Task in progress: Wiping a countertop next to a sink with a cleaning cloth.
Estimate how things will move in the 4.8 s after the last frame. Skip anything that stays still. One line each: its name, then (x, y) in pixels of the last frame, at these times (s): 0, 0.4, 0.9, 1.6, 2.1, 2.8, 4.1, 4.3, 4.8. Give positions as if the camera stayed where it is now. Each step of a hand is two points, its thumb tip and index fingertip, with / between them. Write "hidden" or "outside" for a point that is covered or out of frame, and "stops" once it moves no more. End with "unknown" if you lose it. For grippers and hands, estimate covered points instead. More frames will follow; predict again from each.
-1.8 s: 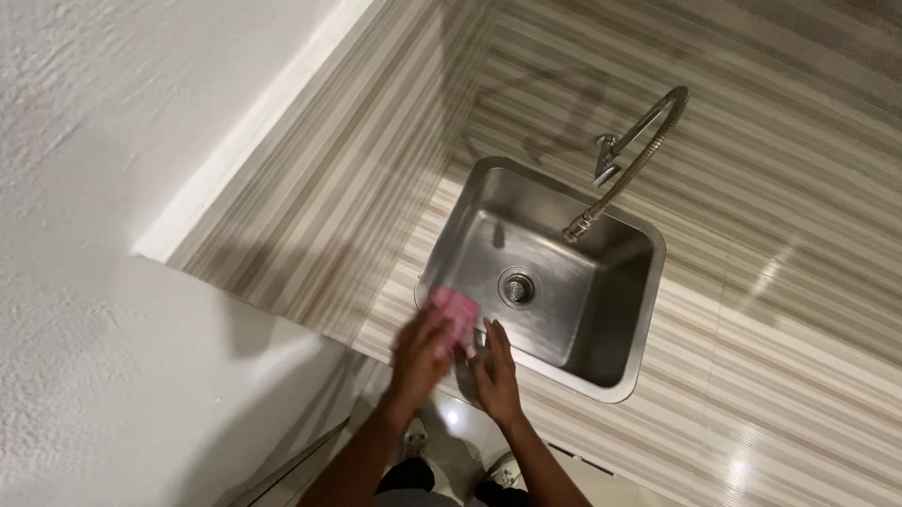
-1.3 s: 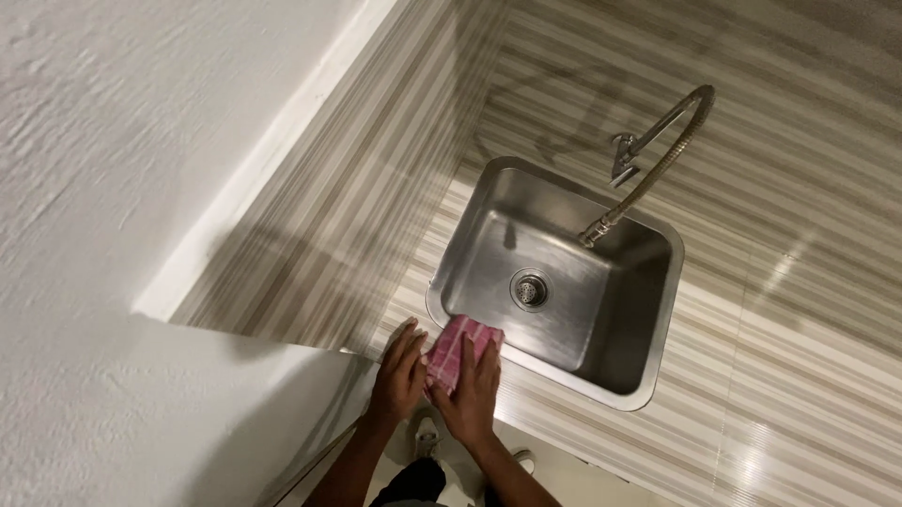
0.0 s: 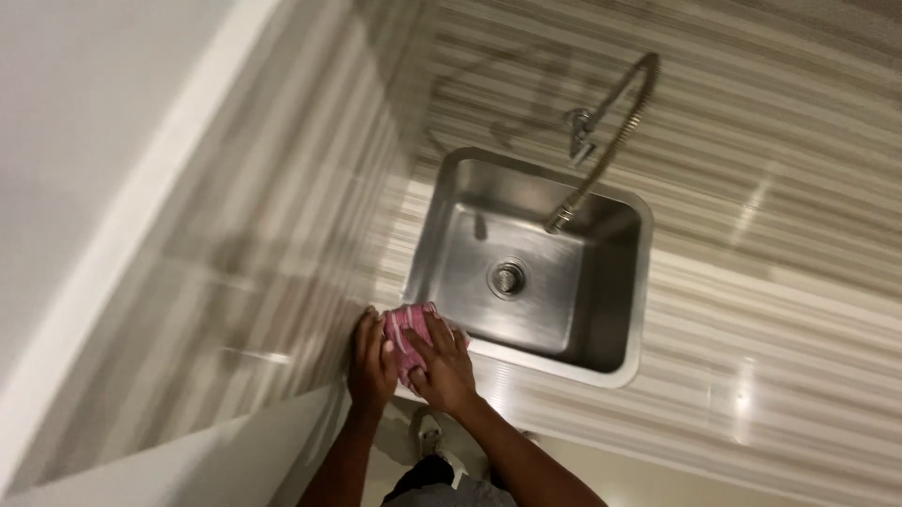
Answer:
pink striped cleaning cloth: (413, 339) (553, 363) (632, 380) (667, 344) (684, 345) (665, 356) (663, 292) (678, 306) (667, 330)
left hand: (386, 340)/(381, 316) (483, 366)/(482, 341) (516, 376)/(516, 349) (612, 379)/(611, 350) (617, 364)/(617, 346) (605, 350)/(611, 327) (631, 319)/(635, 292) (633, 323)/(642, 295) (630, 330)/(635, 306)
right hand: (415, 372)/(410, 330) (548, 382)/(552, 346) (631, 398)/(642, 362) (658, 365)/(669, 336) (674, 362)/(689, 333) (663, 380)/(671, 342) (660, 316)/(668, 282) (682, 331)/(684, 296) (658, 354)/(671, 327)

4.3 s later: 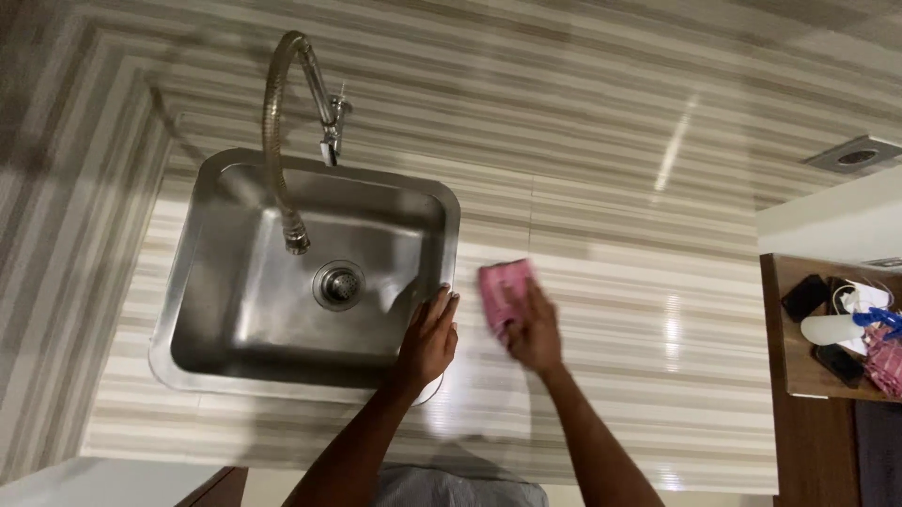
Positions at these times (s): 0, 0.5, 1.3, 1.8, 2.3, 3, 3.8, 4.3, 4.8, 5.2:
pink striped cleaning cloth: (506, 294) (500, 321) (492, 370) (410, 426) (340, 419) (198, 345) (207, 238) (208, 197) (192, 258) (273, 352)
left hand: (453, 326)/(456, 295) (447, 335)/(450, 308) (420, 392)/(430, 362) (409, 438)/(396, 381) (337, 437)/(311, 411) (213, 395)/(198, 364) (222, 280)/(206, 251) (227, 324)/(212, 290) (216, 322)/(209, 285) (260, 386)/(260, 383)
right hand: (514, 320)/(509, 284) (493, 349)/(504, 318) (458, 391)/(497, 356) (411, 454)/(405, 395) (351, 468)/(343, 408) (210, 380)/(202, 335) (222, 265)/(213, 223) (228, 220)/(226, 182) (209, 297)/(204, 256) (284, 382)/(287, 334)

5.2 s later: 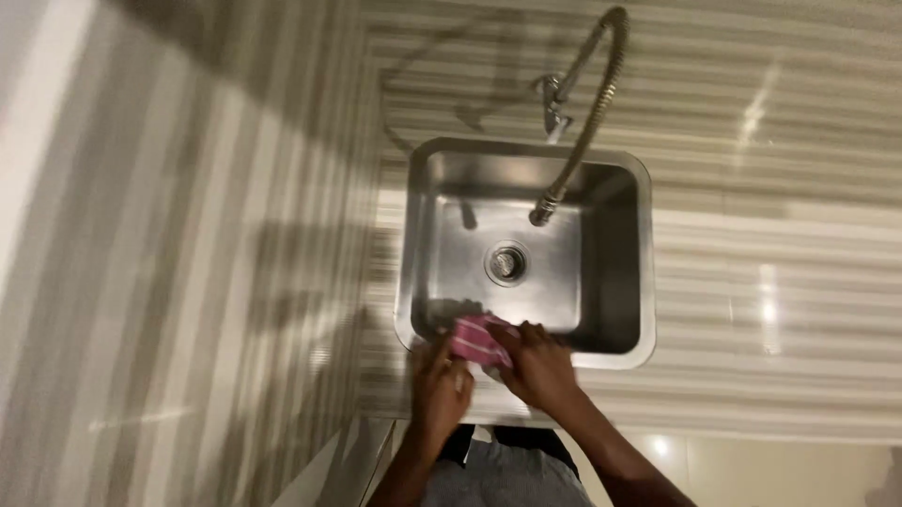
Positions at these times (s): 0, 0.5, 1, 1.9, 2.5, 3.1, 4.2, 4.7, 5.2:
pink striped cleaning cloth: (481, 341) (558, 364) (640, 366) (679, 361) (735, 365) (802, 351) (718, 326) (746, 346) (792, 357)
left hand: (462, 373)/(460, 371) (514, 398)/(520, 372) (595, 417)/(599, 384) (636, 375)/(645, 346) (683, 387)/(688, 358) (698, 358)/(694, 330) (658, 336)/(660, 310) (701, 365)/(700, 334) (732, 376)/(733, 346)
right hand: (495, 369)/(491, 324) (555, 392)/(569, 349) (643, 397)/(656, 360) (672, 397)/(682, 362) (714, 376)/(739, 337) (788, 365)/(807, 330) (710, 350)/(728, 314) (724, 376)/(739, 337) (778, 390)/(788, 355)

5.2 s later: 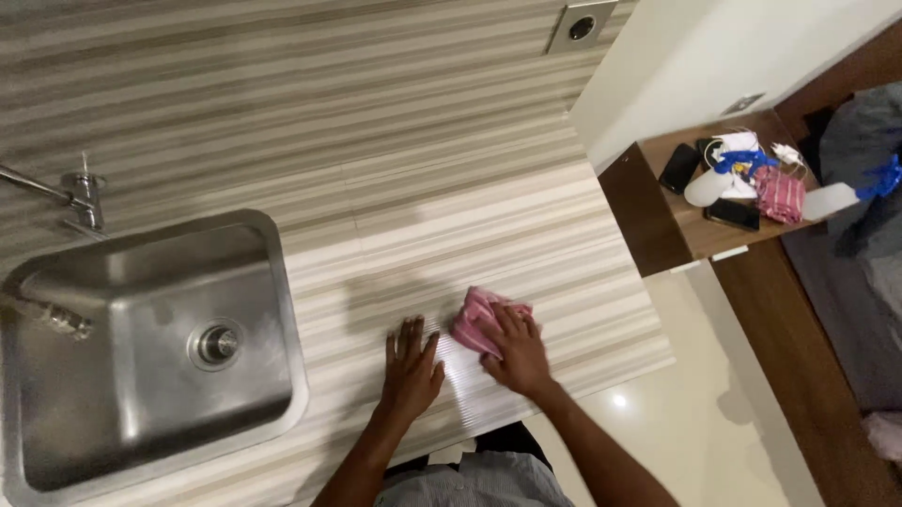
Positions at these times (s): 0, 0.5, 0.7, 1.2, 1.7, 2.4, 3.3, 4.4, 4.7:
pink striped cleaning cloth: (488, 321) (522, 332) (598, 253) (531, 262) (491, 240) (533, 247) (455, 317) (506, 292) (505, 288)
left hand: (439, 364)/(433, 334) (487, 349)/(473, 315) (480, 347)/(466, 317) (458, 327)/(455, 312) (401, 324)/(392, 298) (408, 322)/(397, 297) (449, 350)/(441, 324) (452, 360)/(450, 339) (453, 360)/(450, 341)
right hand: (486, 358)/(483, 322) (522, 358)/(517, 323) (583, 271)/(589, 269) (518, 284)/(538, 250) (481, 265)/(489, 227) (520, 268)/(539, 234) (455, 347)/(458, 311) (511, 323)/(517, 280) (527, 290)/(522, 277)

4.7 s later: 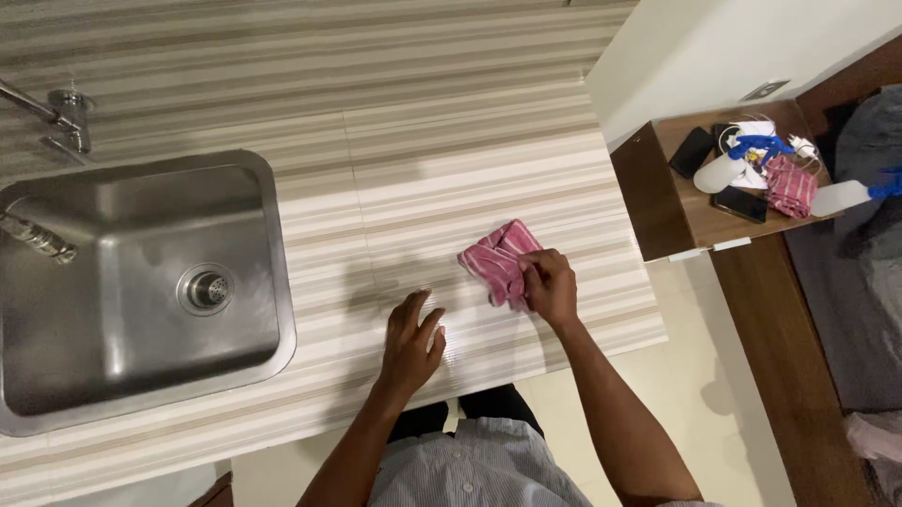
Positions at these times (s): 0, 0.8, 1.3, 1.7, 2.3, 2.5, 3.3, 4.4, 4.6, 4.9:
pink striped cleaning cloth: (503, 262) (492, 294) (481, 299) (481, 303) (480, 284) (476, 285) (537, 293) (538, 300) (473, 326) (533, 302)
left hand: (441, 328)/(441, 309) (456, 326)/(462, 300) (455, 332)/(459, 305) (448, 329)/(455, 311) (450, 326)/(451, 302) (451, 326)/(453, 303) (492, 332)/(491, 307) (455, 342)/(449, 324) (424, 345)/(420, 319) (403, 348)/(403, 320)
right hand: (525, 267)/(522, 253) (524, 283)/(517, 261) (501, 294)/(505, 266) (512, 292)/(514, 261) (457, 329)/(467, 286) (473, 321)/(466, 289) (542, 293)/(551, 268) (513, 311)/(543, 266) (451, 357)/(458, 310) (508, 316)/(529, 282)

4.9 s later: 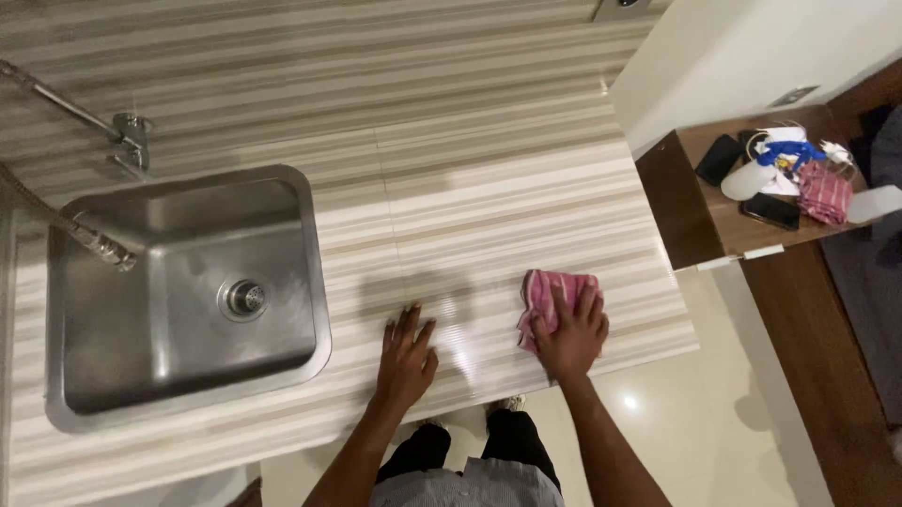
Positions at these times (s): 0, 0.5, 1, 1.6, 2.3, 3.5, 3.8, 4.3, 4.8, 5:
pink striped cleaning cloth: (557, 304) (544, 313) (572, 313) (544, 300) (467, 337) (564, 314) (546, 329) (537, 329) (480, 323) (516, 311)
left hand: (431, 349)/(430, 322) (432, 348)/(433, 317) (473, 355)/(471, 325) (449, 348)/(441, 318) (434, 349)/(429, 320) (507, 343)/(499, 315) (515, 350)/(505, 324) (478, 356)/(466, 330) (444, 335)/(438, 303) (415, 344)/(411, 311)
right hand: (532, 319)/(552, 285) (530, 323)/(544, 296) (553, 327)/(572, 292) (521, 319)/(538, 286) (476, 350)/(483, 321) (559, 341)/(553, 310) (546, 351)/(542, 321) (530, 360)/(528, 328) (472, 357)/(470, 320) (508, 333)/(509, 304)

